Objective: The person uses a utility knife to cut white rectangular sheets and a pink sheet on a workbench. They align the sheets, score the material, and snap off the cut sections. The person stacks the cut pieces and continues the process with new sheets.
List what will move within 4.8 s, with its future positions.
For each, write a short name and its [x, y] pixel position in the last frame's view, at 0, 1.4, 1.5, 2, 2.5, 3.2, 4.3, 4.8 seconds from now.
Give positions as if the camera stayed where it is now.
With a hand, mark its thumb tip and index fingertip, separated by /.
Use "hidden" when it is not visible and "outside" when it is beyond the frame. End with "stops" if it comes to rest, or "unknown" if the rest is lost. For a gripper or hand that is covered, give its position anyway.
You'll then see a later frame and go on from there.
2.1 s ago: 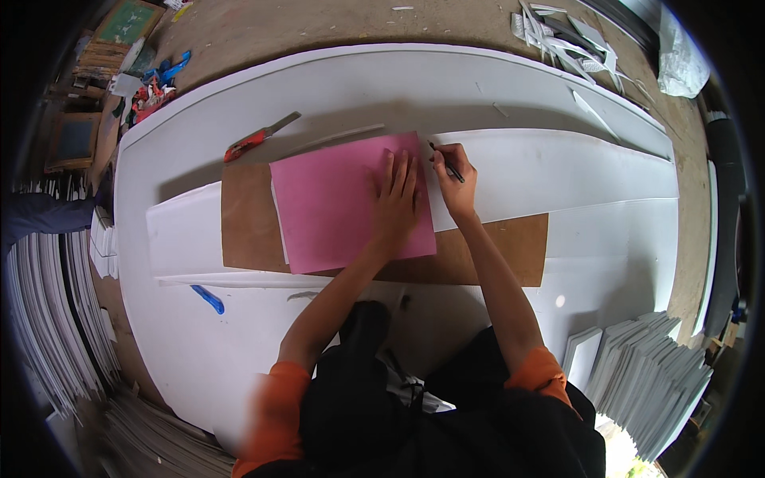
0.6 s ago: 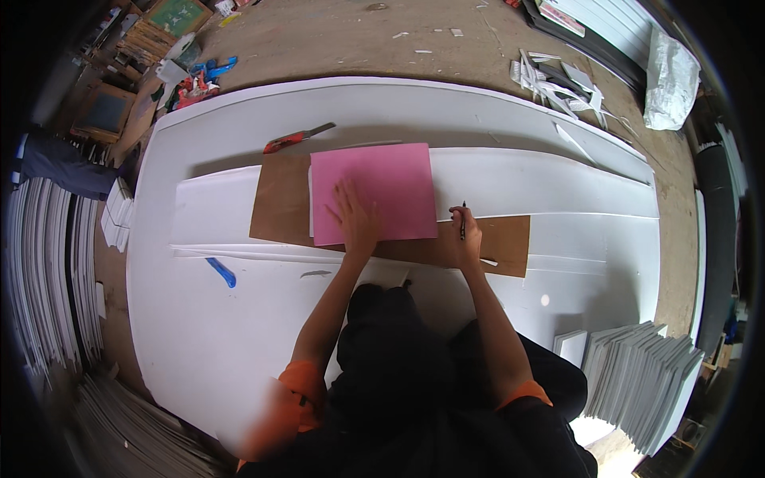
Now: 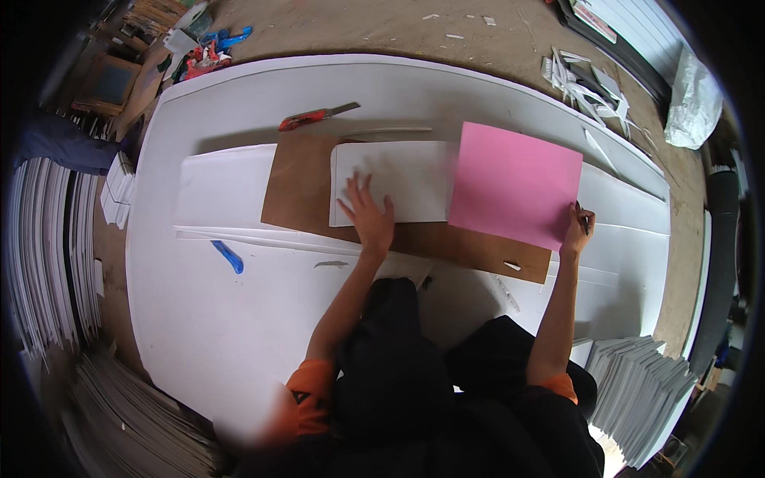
pink rectangular sheet: [518, 185] [435, 178] [431, 178] [431, 178] [430, 177] [423, 174] stops
black pen: [581, 217] [509, 190] [504, 188] [503, 188] [500, 186] [516, 176] [489, 189] [491, 243]
long white foam strip: [526, 191] [418, 187] [417, 188] [490, 178] stops
left hand: [390, 200]/[369, 176] [360, 182]/[357, 161] [363, 184]/[358, 159] [364, 183]/[359, 156] [365, 181]/[361, 158] [409, 173]/[400, 145] [470, 193]/[470, 156] [473, 189]/[470, 155]
right hand: [572, 205]/[580, 215] [495, 181]/[503, 187] [492, 178]/[500, 185] [491, 178]/[498, 183] [490, 179]/[497, 181] [513, 161]/[504, 163] [483, 185]/[490, 186] [488, 237]/[494, 237]

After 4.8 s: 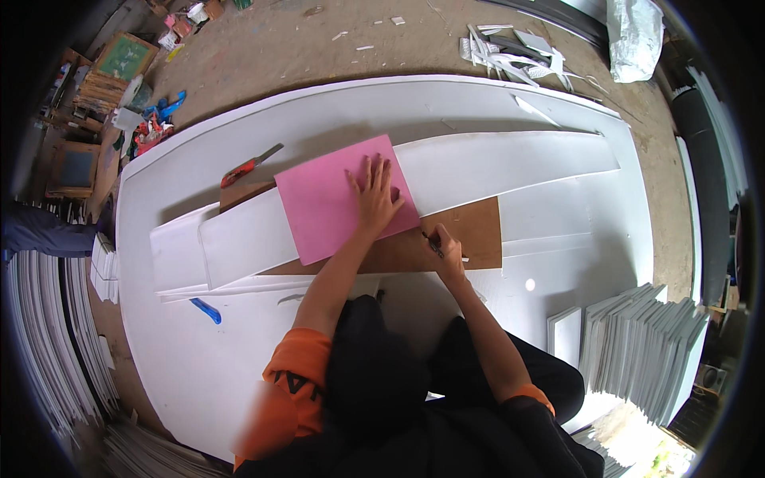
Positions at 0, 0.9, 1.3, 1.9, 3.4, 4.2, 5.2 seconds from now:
pink rectangular sheet: [347, 198] [347, 197] [345, 203] [363, 204] [433, 207] [412, 205] [405, 211]
black pen: [432, 244] [497, 192] [486, 232] [420, 207] [501, 214] [476, 210] [470, 212]
long white foam strip: [424, 177] [417, 180] [418, 199] [429, 197] [373, 224] stops
left hand: [402, 196]/[389, 164] [354, 239]/[338, 213] [341, 243]/[333, 217] [329, 233]/[303, 206] [347, 183]/[340, 178] [334, 196]/[331, 182] [341, 208]/[333, 180]
right hand: [426, 239]/[433, 237] [487, 185]/[498, 193] [478, 225]/[491, 229] [407, 211]/[422, 201] [484, 207]/[497, 208] [457, 208]/[470, 202] [455, 212]/[466, 202]

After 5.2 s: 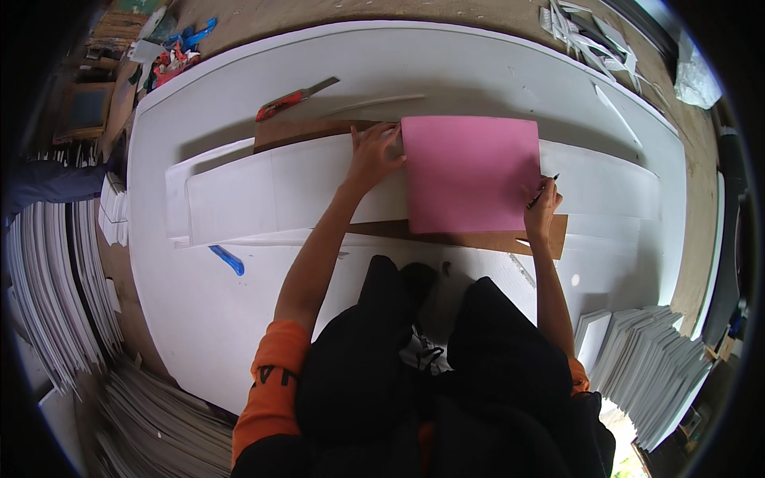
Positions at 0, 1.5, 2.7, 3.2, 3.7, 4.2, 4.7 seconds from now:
pink rectangular sheet: [472, 174] [479, 169] [470, 169] [584, 195] [623, 237] [607, 211] [494, 169]
black pen: [541, 192] [538, 164] [531, 200] [633, 232] [653, 299] [647, 273] [572, 194]
long white foam strip: [404, 182] [404, 182] [404, 182] [404, 182] [448, 148] [395, 146] [378, 168]
left hand: [404, 159]/[399, 126] [514, 178]/[530, 135] [425, 178]/[392, 151] [536, 201]/[526, 151] [491, 199]/[510, 183] [425, 185]/[444, 169] [368, 209]/[377, 190]
right hand: [526, 187]/[539, 180] [534, 155]/[539, 153] [528, 191]/[535, 187] [629, 219]/[633, 229] [651, 282]/[652, 291] [645, 255]/[646, 268] [561, 178]/[569, 189]

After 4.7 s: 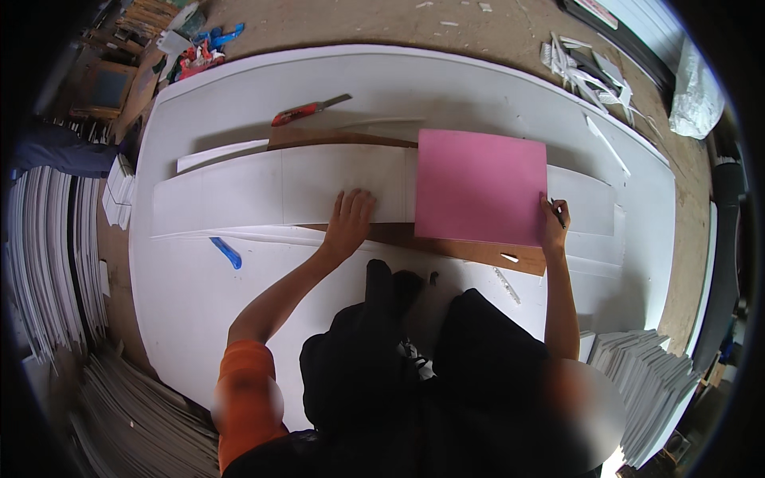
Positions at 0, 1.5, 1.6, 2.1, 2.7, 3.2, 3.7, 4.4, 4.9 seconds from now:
pink rectangular sheet: [483, 188] [463, 180] [462, 180] [466, 185] [470, 180] [468, 180] [467, 183] [499, 185] [570, 204]
black pen: [556, 212] [540, 206] [539, 208] [549, 208] [530, 179] [527, 185] [524, 254] [540, 220] [600, 211]
long white foam strip: [377, 184] [382, 185] [382, 185] [382, 185] [382, 185] [382, 185] [382, 185] [382, 185] [430, 186]
left hand: [365, 216]/[374, 199] [406, 170]/[401, 152] [405, 170]/[400, 153] [415, 164]/[405, 143] [497, 224]/[510, 171] [495, 221]/[509, 170] [496, 220]/[508, 167] [471, 228]/[455, 188] [525, 238]/[543, 196]
right hand: [545, 196]/[553, 207] [528, 200]/[537, 203] [526, 202]/[536, 203] [547, 196]/[546, 198] [525, 173]/[529, 174] [521, 179]/[527, 178] [519, 248]/[525, 247] [530, 215]/[544, 210] [588, 205]/[603, 206]

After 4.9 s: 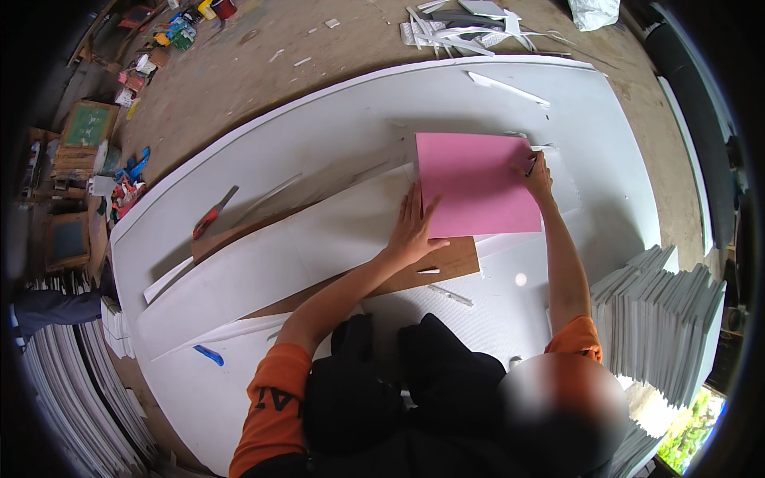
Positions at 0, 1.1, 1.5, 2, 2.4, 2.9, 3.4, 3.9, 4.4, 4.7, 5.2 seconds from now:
pink rectangular sheet: [477, 184] [383, 218] [382, 216] [376, 221] [374, 221] [375, 221] [380, 223] [383, 219] [380, 216] [383, 217] [387, 218]
black pen: [531, 165] [453, 176] [456, 173] [454, 179] [453, 178] [452, 178] [468, 178] [454, 192] [444, 183] [450, 198] [471, 262]
long white foam strip: [335, 235] [276, 265] stops
left hand: [446, 242]/[439, 193] [326, 258]/[321, 239] [322, 244]/[324, 232] [319, 245]/[322, 235] [319, 245]/[323, 236] [319, 244]/[322, 233] [306, 235]/[305, 228] [432, 233]/[424, 176] stops
right hand: [513, 167]/[532, 158] [428, 183]/[441, 169] [429, 181]/[445, 165] [424, 187]/[441, 170] [424, 186]/[441, 169] [426, 186]/[442, 171] [450, 173]/[459, 164] [448, 184]/[452, 180] [438, 177]/[445, 176] [442, 192]/[450, 190] [462, 256]/[467, 253]

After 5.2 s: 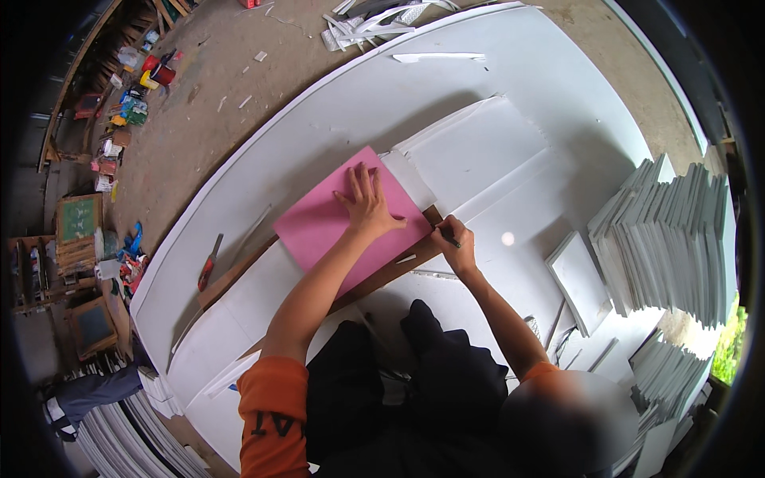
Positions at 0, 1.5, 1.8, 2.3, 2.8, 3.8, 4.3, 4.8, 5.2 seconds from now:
pink rectangular sheet: [351, 220] [418, 168] [507, 141] [500, 134] stops
black pen: [447, 235] hidden [444, 191] [444, 191] hidden hidden hidden hidden hidden
red utility knife: [208, 266] [208, 266] [208, 266] [208, 266] [208, 266] [200, 259] [174, 280] [156, 395] [225, 312]
left hand: [400, 223]/[372, 170] [348, 171]/[331, 152] [381, 182]/[371, 169] [236, 334]/[237, 323] [243, 369]/[238, 364] [201, 272]/[196, 272] [185, 286]/[191, 282] [167, 402]/[195, 372] [237, 333]/[280, 324]
right hand: [435, 232]/[440, 228] [481, 185]/[475, 183] [519, 187]/[517, 185] [490, 230]/[493, 219] [257, 250]/[263, 247] [206, 250]/[202, 250] [175, 262]/[166, 266] [75, 345]/[89, 300] [191, 222]/[191, 235]

